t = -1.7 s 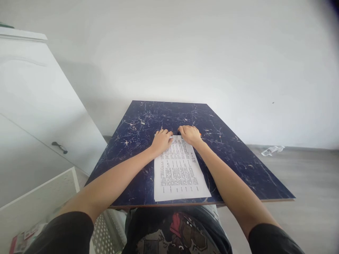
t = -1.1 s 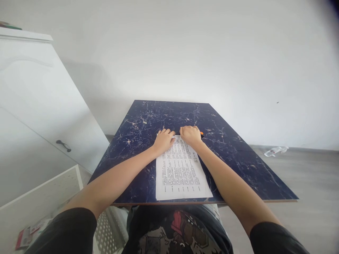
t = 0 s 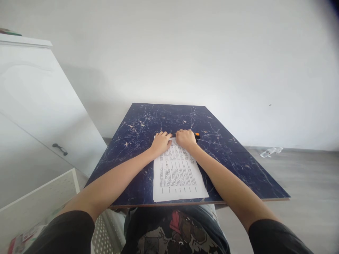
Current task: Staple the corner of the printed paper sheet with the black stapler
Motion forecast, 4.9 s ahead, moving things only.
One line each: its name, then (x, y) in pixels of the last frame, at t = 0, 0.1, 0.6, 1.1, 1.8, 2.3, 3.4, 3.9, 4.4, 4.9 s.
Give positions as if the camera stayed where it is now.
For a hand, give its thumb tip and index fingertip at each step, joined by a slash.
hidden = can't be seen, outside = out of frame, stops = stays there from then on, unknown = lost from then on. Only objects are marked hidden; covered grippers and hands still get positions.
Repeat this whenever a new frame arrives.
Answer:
black stapler with orange end: (186, 135) (186, 135) (186, 136) (187, 136) hidden hidden (178, 137) (175, 143) stops
left hand: (171, 140)/(171, 139) (171, 140)/(171, 139) (171, 140)/(171, 139) (171, 140)/(171, 139) (171, 141)/(171, 139) (170, 141)/(171, 139) (168, 139)/(170, 139) (163, 138)/(166, 141) stops
right hand: (178, 134)/(179, 137) (177, 134)/(179, 137) (176, 134)/(178, 137) (178, 133)/(179, 136) (183, 130)/(184, 133) (188, 129)/(189, 133) (179, 128)/(180, 135) (167, 136)/(168, 141) stops

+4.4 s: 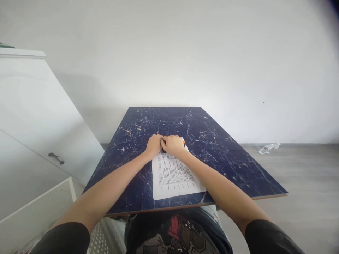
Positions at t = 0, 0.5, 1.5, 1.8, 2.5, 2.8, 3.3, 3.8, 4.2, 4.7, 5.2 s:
black stapler with orange end: (172, 145) (172, 146) (174, 145) (174, 145) (174, 146) (174, 145) (173, 144) (178, 129) (174, 132) stops
left hand: (161, 141)/(163, 144) (161, 141)/(164, 144) (164, 154)/(165, 146) (164, 153)/(164, 147) (164, 154)/(164, 147) (164, 154)/(164, 147) (163, 151)/(163, 147) (152, 126)/(157, 127) (152, 128)/(164, 132) (153, 128)/(163, 132) (155, 130)/(159, 131)
right hand: (163, 140)/(165, 144) (163, 141)/(165, 144) (183, 138)/(179, 142) (182, 139)/(180, 143) (179, 140)/(180, 142) (180, 139)/(181, 144) (175, 149)/(178, 145) (179, 132)/(181, 130) (182, 131)/(175, 131) (178, 136)/(171, 135) (181, 131)/(176, 131)

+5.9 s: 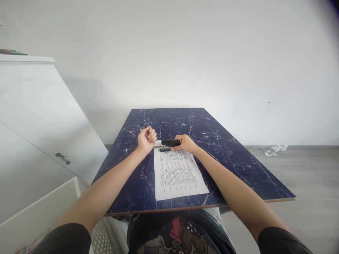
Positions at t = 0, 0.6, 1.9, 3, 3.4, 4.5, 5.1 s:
black stapler with orange end: (170, 145) (170, 146) (171, 146) (171, 146) (171, 146) (173, 142) (175, 140)
printed paper sheet: (178, 169) (178, 169) (178, 169) (178, 169) (178, 169) (179, 163) (178, 159)
small strip of metal staples: hidden (159, 134) hidden hidden hidden (151, 130) (162, 139)
left hand: (150, 128)/(149, 133) (161, 134)/(159, 132) (153, 126)/(154, 128) (138, 128)/(139, 129) (140, 134)/(143, 130) (152, 130)/(151, 131) (162, 139)/(164, 141)
right hand: (171, 150)/(176, 146) (171, 144)/(170, 134) (203, 127)/(204, 126) (208, 124)/(207, 125) (189, 129)/(188, 131) (177, 143)/(174, 137) (178, 141)/(176, 136)

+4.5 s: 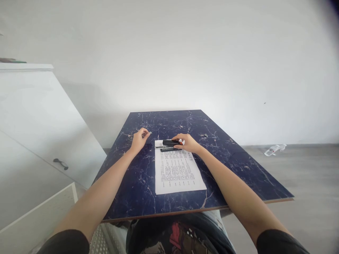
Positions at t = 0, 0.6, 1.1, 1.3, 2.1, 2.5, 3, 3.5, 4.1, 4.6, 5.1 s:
small strip of metal staples: (149, 133) (160, 142) (160, 142) (160, 142) hidden hidden hidden hidden hidden hidden hidden
left hand: (150, 133)/(149, 134) (161, 142)/(163, 144) (160, 142)/(163, 143) (160, 142)/(163, 143) (159, 143)/(164, 144) (156, 143)/(163, 145) (157, 146)/(160, 142) (162, 145)/(163, 145) stops

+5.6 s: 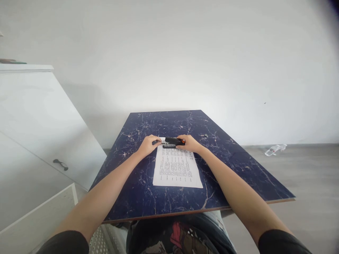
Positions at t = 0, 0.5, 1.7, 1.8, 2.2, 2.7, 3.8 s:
right hand: (177, 147)/(176, 142) (177, 147)/(176, 142) (177, 147)/(176, 142) (177, 147)/(175, 142) (179, 149)/(176, 140) (184, 149)/(181, 143) (183, 149)/(181, 144)

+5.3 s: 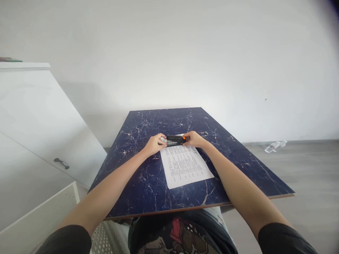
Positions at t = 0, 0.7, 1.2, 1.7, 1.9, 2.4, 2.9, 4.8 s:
black stapler with orange end: (176, 140) (173, 140) (185, 140) (215, 143) stops
printed paper sheet: (184, 161) (176, 160) (193, 161) (224, 165) (224, 164) (227, 165) stops
left hand: (167, 146)/(166, 141) (160, 141)/(162, 139) (160, 142)/(163, 140) (160, 142)/(162, 141) (160, 142)/(162, 141) (160, 141)/(162, 139) (167, 149)/(162, 151) (167, 150)/(161, 153)
right hand: (183, 145)/(182, 142) (177, 145)/(175, 140) (190, 146)/(188, 141) (219, 149)/(218, 144) (218, 149)/(216, 143) (175, 146)/(173, 138) (166, 145)/(163, 140) unknown

